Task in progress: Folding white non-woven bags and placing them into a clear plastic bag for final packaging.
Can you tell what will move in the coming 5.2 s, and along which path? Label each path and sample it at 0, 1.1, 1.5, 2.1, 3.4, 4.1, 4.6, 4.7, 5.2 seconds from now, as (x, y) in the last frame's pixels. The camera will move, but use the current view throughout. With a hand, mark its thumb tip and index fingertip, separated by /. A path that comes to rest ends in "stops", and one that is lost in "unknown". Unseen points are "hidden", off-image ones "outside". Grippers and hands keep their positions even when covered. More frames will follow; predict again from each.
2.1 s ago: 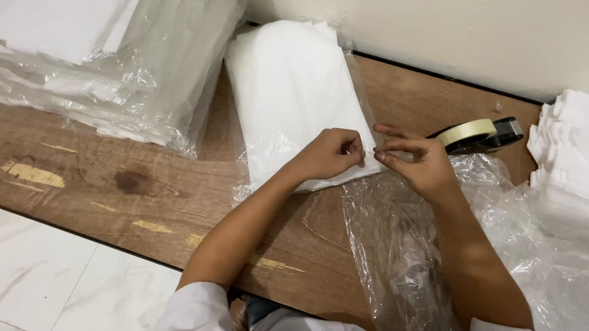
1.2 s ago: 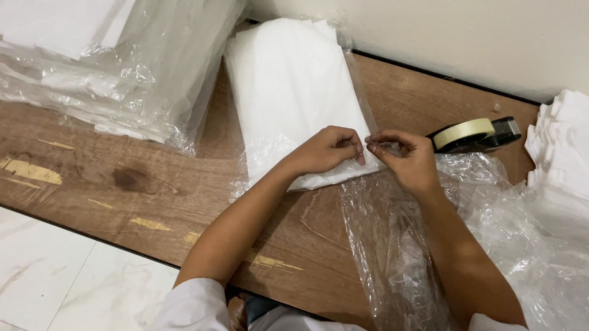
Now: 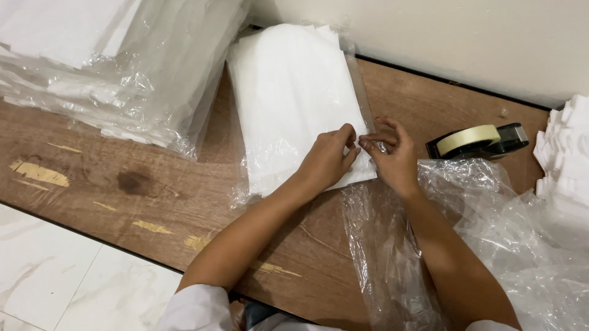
black tape dispenser: (478, 143) (478, 143) (478, 143) (477, 143) (480, 114) (474, 120) stops
left hand: (355, 154)/(354, 145) (340, 150)/(353, 135) (346, 148)/(355, 132) (358, 149)/(355, 129) (357, 149)/(354, 130) (359, 150)/(355, 130) stops
right hand: (360, 143)/(378, 120) (356, 146)/(387, 121) (418, 139)/(420, 123) (504, 161)/(539, 106) (519, 119)/(517, 120) (517, 119)/(513, 124) (517, 127)/(514, 127) (522, 128)/(520, 127) (523, 126)/(521, 129)

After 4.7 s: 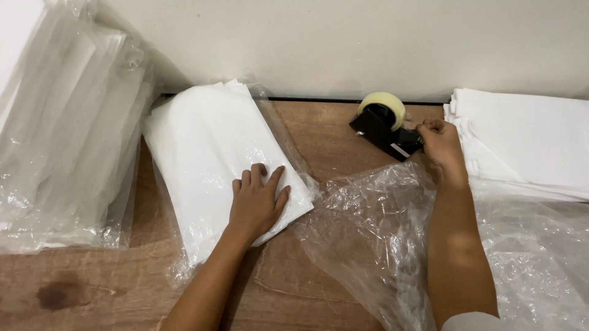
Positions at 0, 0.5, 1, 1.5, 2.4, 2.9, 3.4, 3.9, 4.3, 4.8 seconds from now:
plastic-wrapped pack of white bags: (224, 165) (223, 167) (224, 165) (224, 165) (224, 166) (222, 172) (217, 174) (208, 177) (198, 182) (195, 179)
strip of clear tape: hidden (417, 134) (416, 135) (418, 139) (419, 134) (400, 140) (421, 115) (365, 130) (249, 214) (173, 252)
left hand: (288, 187)/(281, 172) (288, 187)/(281, 172) (287, 189)/(281, 169) (287, 189)/(280, 169) (286, 188)/(280, 170) (273, 193)/(270, 179) (182, 229)/(176, 219) (179, 264)/(172, 262) (172, 261)/(162, 265) (177, 255)/(170, 253)
right hand: (423, 127)/(423, 126) (420, 128)/(421, 129) (423, 133)/(428, 141) (424, 141)/(421, 145) (426, 135)/(425, 127) (405, 150)/(397, 131) (468, 147)/(432, 127) (369, 128)/(368, 130) (254, 216)/(254, 212) (178, 254)/(185, 248)

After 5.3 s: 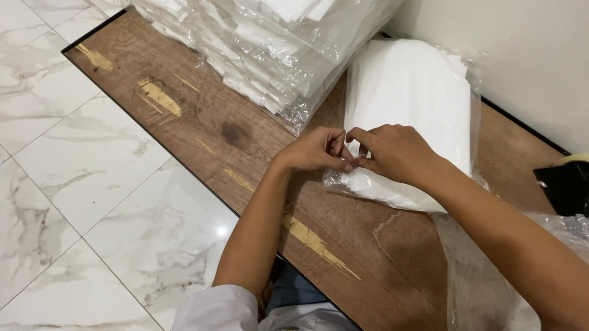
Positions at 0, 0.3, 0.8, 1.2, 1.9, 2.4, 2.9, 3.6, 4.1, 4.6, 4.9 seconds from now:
plastic-wrapped pack of white bags: (410, 122) (410, 122) (409, 122) (407, 123) (410, 124) (409, 126) (414, 127) (418, 133) (508, 112) (516, 88) (457, 66)
left hand: (352, 173)/(341, 157) (352, 173)/(338, 156) (346, 166)/(335, 153) (343, 160)/(332, 152) (347, 161)/(334, 156) (349, 165)/(338, 160) (362, 149)/(351, 127) (356, 142)/(360, 119) (398, 130)/(388, 98) (441, 99)/(431, 32) (390, 69)/(338, 26)
right hand: (362, 161)/(357, 145) (359, 161)/(355, 151) (357, 154)/(356, 148) (357, 153)/(356, 149) (356, 151)/(359, 128) (431, 124)/(428, 115) (474, 185)/(488, 173) (467, 183)/(469, 164) (569, 169)/(573, 161) (575, 168)/outside (573, 205)/(566, 159)

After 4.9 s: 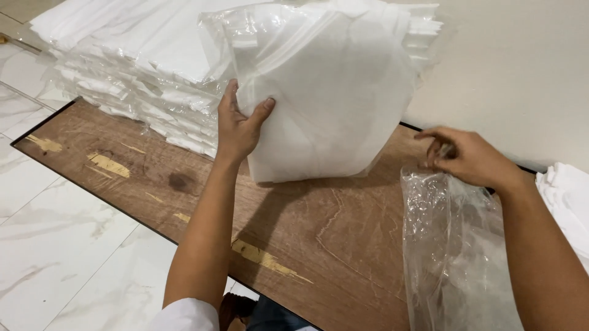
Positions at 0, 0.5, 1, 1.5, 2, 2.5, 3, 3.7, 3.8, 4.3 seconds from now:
plastic-wrapped pack of white bags: (324, 92) (326, 141) (326, 188) (326, 186) (324, 185) (324, 185) (326, 181) (326, 176) stops
left hand: (270, 100)/(233, 80) (275, 92)/(265, 91) (297, 157)/(273, 135) (302, 145)/(295, 131) (312, 109)/(314, 105) (307, 117)/(303, 113) (312, 112)/(302, 109) (312, 111)/(298, 106) (312, 110)/(298, 104) (305, 116)/(292, 107)
right hand: (427, 167)/(414, 138) (381, 157)/(398, 107) (363, 151)/(384, 141) (370, 139)/(383, 121) (327, 95)/(327, 90) (327, 121)/(330, 117) (335, 116)/(351, 110) (340, 112)/(366, 108) (341, 111)/(369, 107) (340, 110)/(371, 106)

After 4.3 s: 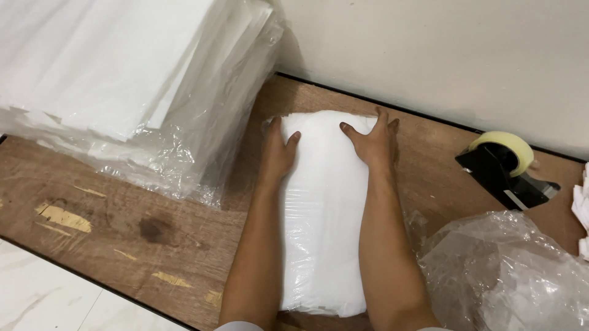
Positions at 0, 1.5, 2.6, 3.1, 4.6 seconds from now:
plastic-wrapped pack of white bags: (326, 206) (327, 208) (334, 198) (335, 201) (222, 39)
left hand: (296, 131)/(278, 117) (288, 127)/(279, 119) (278, 152)/(260, 134) (276, 289)/(244, 240) outside
right hand: (341, 124)/(381, 109) (359, 114)/(371, 125) (357, 124)/(372, 129) (342, 143)/(385, 123) unknown

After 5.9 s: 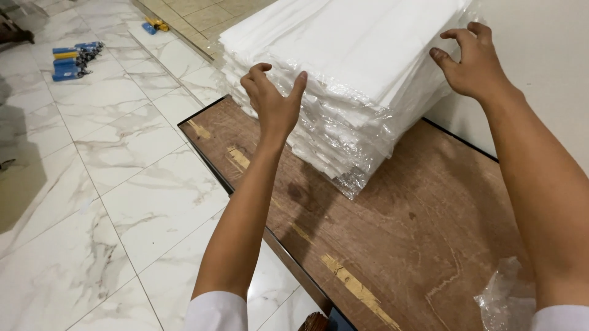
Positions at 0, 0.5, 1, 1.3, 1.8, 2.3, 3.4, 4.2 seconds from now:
clear plastic bag: (506, 299) (506, 299) outside outside outside outside outside outside
left hand: (305, 73)/(276, 71) (463, 217)/(465, 206) outside outside outside outside outside outside
right hand: (435, 52)/(446, 37) (489, 188)/(483, 167) outside outside outside outside outside outside

